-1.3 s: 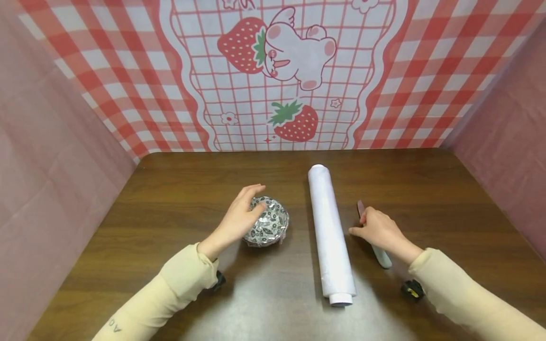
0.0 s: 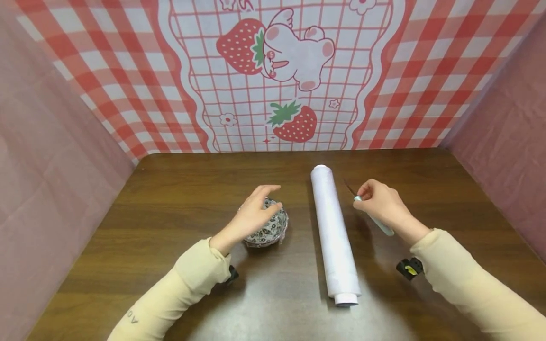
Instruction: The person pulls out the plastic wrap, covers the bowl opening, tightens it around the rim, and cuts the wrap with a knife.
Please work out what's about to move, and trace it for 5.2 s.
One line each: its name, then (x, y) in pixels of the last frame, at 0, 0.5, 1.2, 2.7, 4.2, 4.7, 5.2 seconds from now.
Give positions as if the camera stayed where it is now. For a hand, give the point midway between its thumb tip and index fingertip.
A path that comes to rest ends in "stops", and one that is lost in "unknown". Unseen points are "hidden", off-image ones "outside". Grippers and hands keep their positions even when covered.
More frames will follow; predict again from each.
folding knife with mint-green handle: (374, 215) (328, 205) (309, 214) (306, 214) (308, 220) (305, 214) (297, 216)
left hand: (286, 194) (299, 196) (299, 209) (298, 212) (294, 205) (286, 207) (289, 207)
right hand: (361, 200) (331, 206) (312, 215) (306, 214) (307, 204) (310, 207) (307, 210)

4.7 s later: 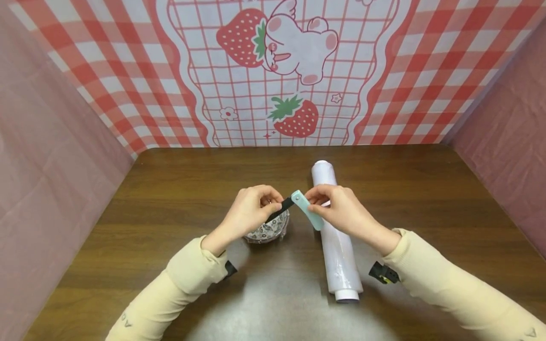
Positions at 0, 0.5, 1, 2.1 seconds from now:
folding knife with mint-green handle: (307, 210) (299, 212) (296, 209) hidden

